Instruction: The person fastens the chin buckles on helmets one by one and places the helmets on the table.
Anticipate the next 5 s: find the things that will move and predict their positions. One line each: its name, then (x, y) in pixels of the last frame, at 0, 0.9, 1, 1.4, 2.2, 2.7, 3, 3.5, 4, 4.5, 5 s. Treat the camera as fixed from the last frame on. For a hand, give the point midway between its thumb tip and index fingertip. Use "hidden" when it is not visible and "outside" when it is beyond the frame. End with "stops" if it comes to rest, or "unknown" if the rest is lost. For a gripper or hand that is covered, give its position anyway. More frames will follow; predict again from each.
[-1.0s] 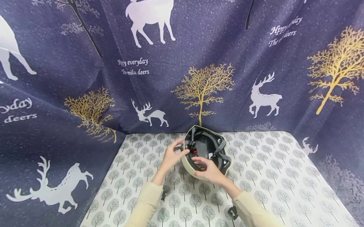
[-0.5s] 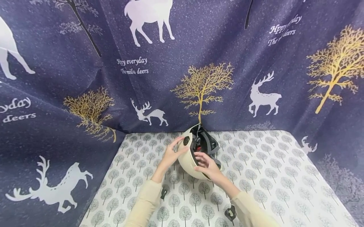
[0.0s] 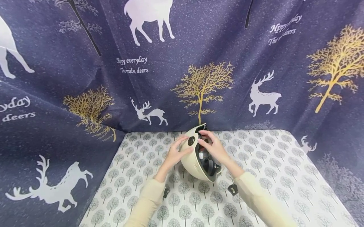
cream helmet: (199, 154) (195, 156) (193, 157) (190, 155) (196, 154) (202, 156) (203, 156) (206, 157) (207, 157) (205, 157) (200, 156)
left hand: (190, 143) (183, 146) (180, 146) (177, 143) (186, 140) (193, 140) (194, 140) (191, 145) (188, 150) (186, 151) (182, 151)
right hand: (198, 137) (197, 139) (197, 139) (201, 137) (211, 135) (205, 134) (207, 136) (213, 138) (215, 139) (213, 139) (209, 139)

